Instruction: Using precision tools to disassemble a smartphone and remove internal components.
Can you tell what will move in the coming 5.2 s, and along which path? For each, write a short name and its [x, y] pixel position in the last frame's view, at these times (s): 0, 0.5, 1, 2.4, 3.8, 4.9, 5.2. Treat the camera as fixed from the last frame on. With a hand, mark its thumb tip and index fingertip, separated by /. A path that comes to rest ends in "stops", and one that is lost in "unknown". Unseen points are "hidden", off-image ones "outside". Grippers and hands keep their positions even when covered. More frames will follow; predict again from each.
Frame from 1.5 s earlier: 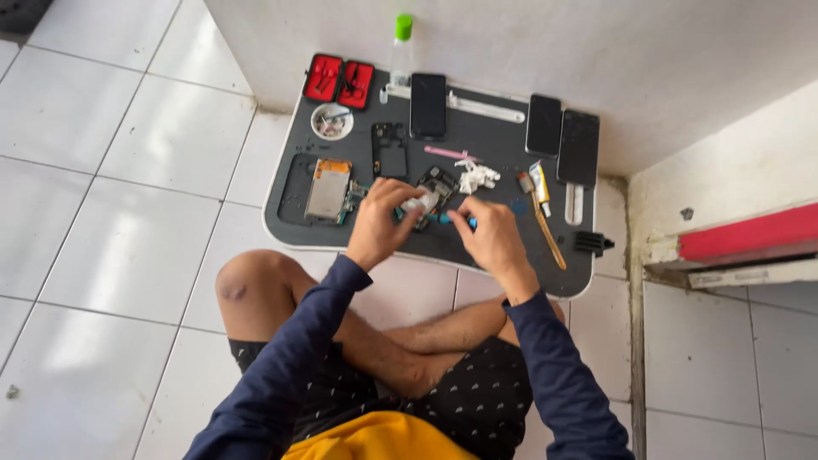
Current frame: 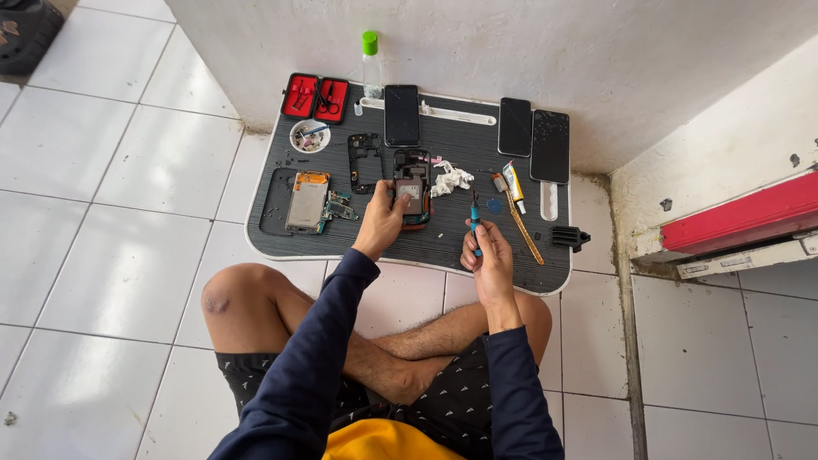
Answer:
opened smartphone with exposed internals: [412, 189] [409, 164] stops
blue precision screwdriver: [474, 226] [458, 234] [452, 233] [448, 230] [443, 227] [430, 203] [431, 197]
left hand: [406, 195]/[400, 190] [414, 195]/[400, 151] [416, 197]/[402, 150] stops
right hand: [478, 228]/[467, 221] [455, 236]/[450, 223] [451, 234]/[446, 222] [446, 231]/[441, 220] [441, 230]/[437, 217] [435, 208]/[431, 198] [430, 192]/[441, 208]

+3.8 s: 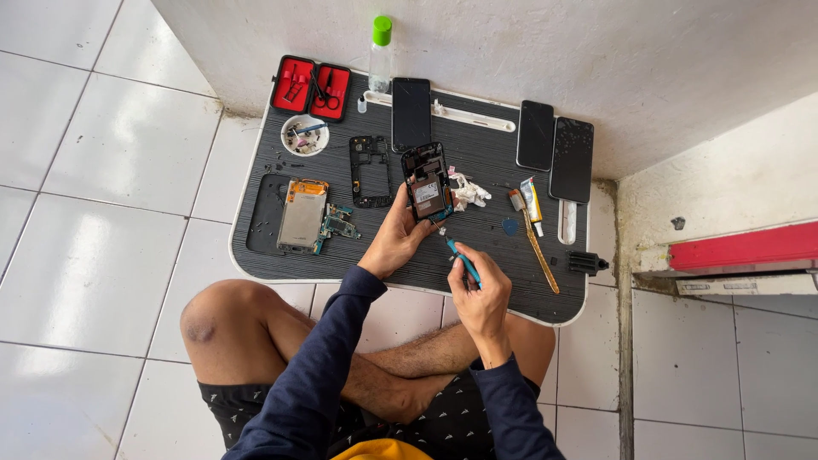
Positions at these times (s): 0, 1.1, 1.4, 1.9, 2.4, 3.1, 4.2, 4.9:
blue precision screwdriver: [461, 258] [448, 229] [451, 226] [444, 226] [442, 220] [454, 221] [503, 245] [490, 237]
right hand: [459, 260]/[455, 246] [454, 238]/[450, 224] [452, 222]/[462, 239] [446, 217]/[452, 234] [443, 228]/[452, 222] [456, 228]/[454, 210] [488, 242]/[495, 234] [486, 233]/[482, 228]

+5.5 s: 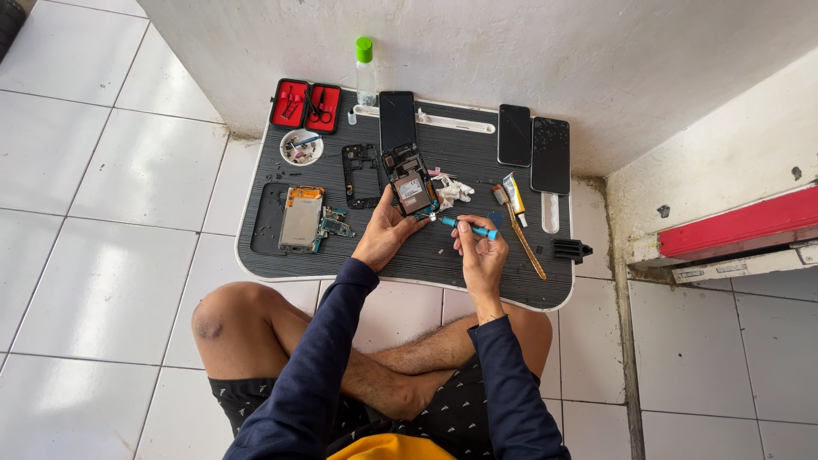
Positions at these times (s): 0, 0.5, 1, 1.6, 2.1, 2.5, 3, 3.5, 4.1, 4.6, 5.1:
opened smartphone with exposed internals: [409, 181] [408, 181] [407, 181] [406, 183] [406, 185] [398, 210] [401, 206] [402, 209] [405, 210] [416, 207] [418, 210]
left hand: [416, 218]/[403, 172] [416, 219]/[403, 174] [414, 219]/[400, 175] [414, 220]/[403, 175] [414, 225]/[403, 178] [410, 249]/[400, 200] [407, 244]/[395, 200] [405, 249]/[396, 203] [409, 251]/[401, 202] [412, 249]/[407, 199] [418, 250]/[408, 198]
right hand: [462, 222]/[458, 219] [461, 224]/[457, 219] [459, 226]/[456, 222] [461, 228]/[460, 221] [476, 224]/[474, 222] [471, 234]/[479, 230] [471, 238]/[469, 226] [468, 233]/[460, 231] [467, 236]/[468, 232] [455, 237]/[452, 233] [437, 244]/[435, 243]

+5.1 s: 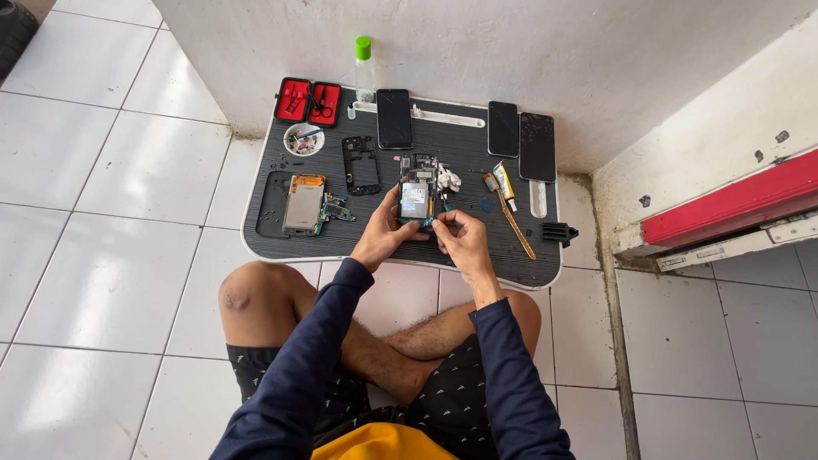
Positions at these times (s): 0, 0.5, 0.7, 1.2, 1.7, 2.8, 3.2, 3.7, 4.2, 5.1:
left hand: [417, 227]/[407, 179] [418, 223]/[404, 178] [417, 224]/[404, 176] [410, 225]/[406, 184] [411, 228]/[409, 190] stops

